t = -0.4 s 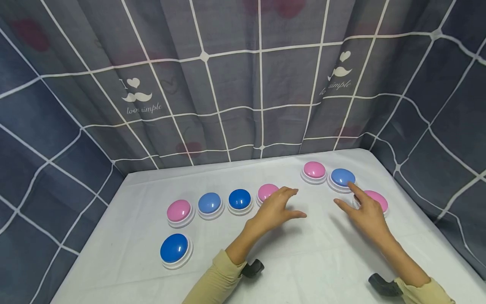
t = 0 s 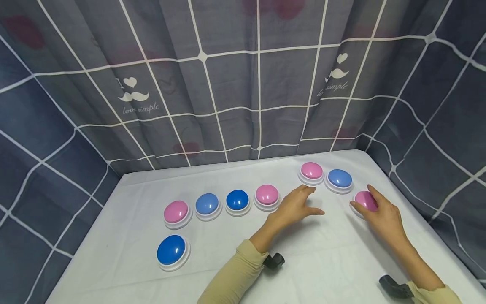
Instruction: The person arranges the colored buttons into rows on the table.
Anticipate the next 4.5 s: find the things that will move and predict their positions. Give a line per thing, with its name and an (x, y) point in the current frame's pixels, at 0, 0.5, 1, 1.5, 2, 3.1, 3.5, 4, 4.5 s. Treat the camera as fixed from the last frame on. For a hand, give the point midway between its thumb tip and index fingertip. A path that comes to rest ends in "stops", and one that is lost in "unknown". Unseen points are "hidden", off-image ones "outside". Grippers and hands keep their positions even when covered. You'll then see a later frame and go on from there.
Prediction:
pink button with white base: (367, 203) (367, 203) (367, 203) (367, 203) (368, 203) (352, 193) (317, 192) (271, 204) (233, 222)
left hand: (320, 202) (336, 201) (349, 203) (356, 206) (363, 206) (346, 196) (313, 196) (267, 209) (229, 228)
right hand: (363, 194) (373, 199) (377, 205) (377, 207) (378, 207) (360, 196) (324, 195) (277, 206) (238, 224)

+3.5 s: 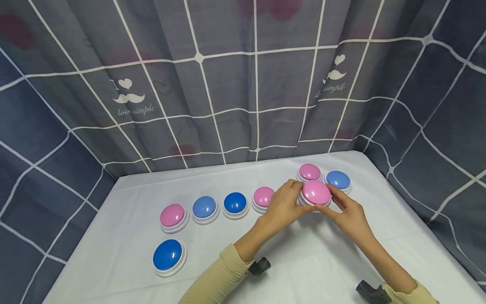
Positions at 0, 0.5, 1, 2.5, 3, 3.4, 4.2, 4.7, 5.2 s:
pink button with white base: (316, 194) (270, 207) (231, 226) (205, 248) stops
left hand: (311, 198) (265, 212) (226, 232) (196, 257) (196, 256) (213, 240) (279, 205) (317, 193) (329, 196)
right hand: (323, 197) (275, 208) (236, 228) (210, 250) (211, 249) (228, 231) (305, 194) (342, 188) (351, 187)

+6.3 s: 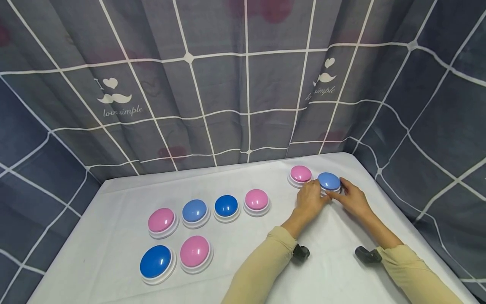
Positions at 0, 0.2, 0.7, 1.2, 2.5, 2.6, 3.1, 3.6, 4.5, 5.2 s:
light blue button with white base: (329, 183) (328, 183) (329, 184) (331, 181) (296, 184) (291, 187) (265, 203) (247, 220) (230, 238) (230, 240)
left hand: (326, 193) (325, 191) (324, 191) (325, 187) (290, 191) (285, 193) (259, 209) (240, 227) (223, 248) (221, 250)
right hand: (335, 187) (335, 186) (337, 187) (338, 184) (305, 188) (300, 191) (274, 207) (254, 223) (238, 242) (237, 243)

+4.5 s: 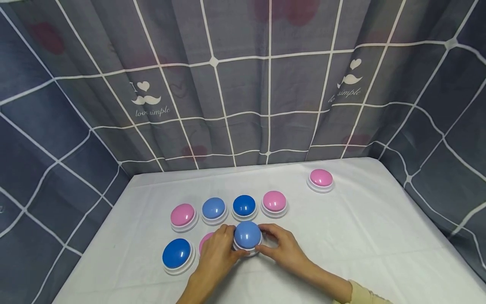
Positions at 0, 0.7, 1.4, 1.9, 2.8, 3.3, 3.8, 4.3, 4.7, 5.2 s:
left hand: (240, 246) (238, 247) (241, 239) (267, 216) (313, 183) (318, 186) (316, 184) (315, 181) (314, 181) (307, 187)
right hand: (255, 241) (254, 242) (258, 238) (292, 212) (335, 187) (333, 183) (329, 182) (328, 182) (327, 182) (320, 185)

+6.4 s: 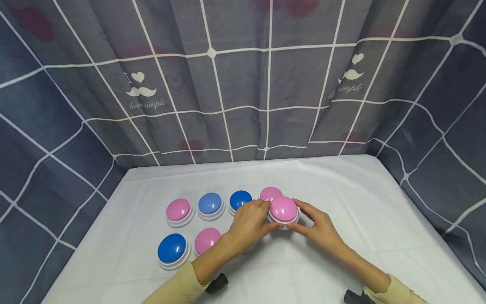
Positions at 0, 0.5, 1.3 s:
pink button with white base: (283, 211) (274, 225) (277, 230)
left hand: (275, 219) (266, 233) (269, 239)
right hand: (289, 215) (279, 229) (282, 234)

